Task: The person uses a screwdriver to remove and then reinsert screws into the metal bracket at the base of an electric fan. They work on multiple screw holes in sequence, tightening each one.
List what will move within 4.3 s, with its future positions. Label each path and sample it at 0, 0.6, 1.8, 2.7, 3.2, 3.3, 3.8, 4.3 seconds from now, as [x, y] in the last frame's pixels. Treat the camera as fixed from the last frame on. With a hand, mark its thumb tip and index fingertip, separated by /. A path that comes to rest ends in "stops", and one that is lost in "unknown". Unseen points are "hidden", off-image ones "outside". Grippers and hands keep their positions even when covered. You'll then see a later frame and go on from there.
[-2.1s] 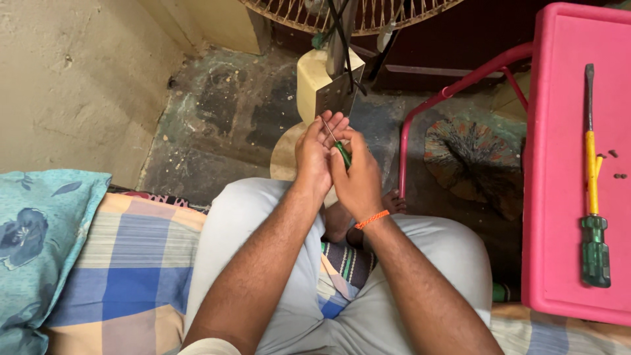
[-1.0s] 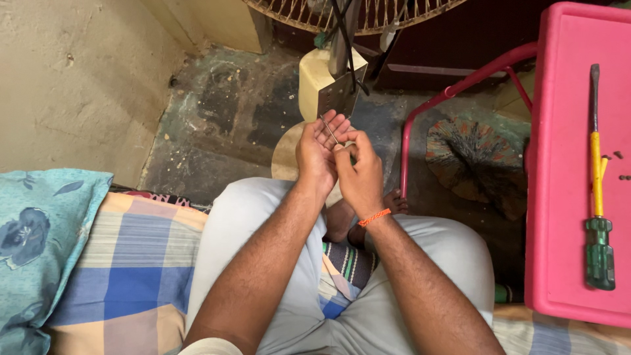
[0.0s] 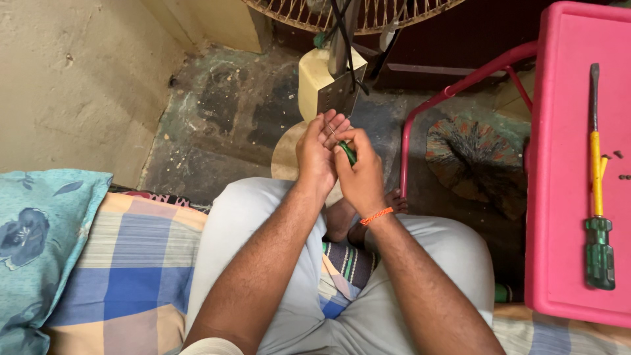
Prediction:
small green-handled screwdriver: [343, 146] [343, 143] hidden [372, 173] [341, 162] [337, 160] stops
small metal screw: [322, 116] [322, 116] hidden outside stops
left hand: [319, 118]/[333, 114] [319, 119]/[334, 115] outside [314, 142]/[302, 108] [318, 138]/[302, 91] [320, 136]/[303, 90] [325, 132]/[306, 88] [327, 130]/[305, 88]
right hand: [338, 148]/[340, 138] [339, 146]/[343, 134] [347, 244]/[349, 216] [373, 179]/[368, 171] [343, 163]/[338, 160] [341, 163]/[336, 162] [341, 163]/[338, 157] [340, 158]/[333, 162]

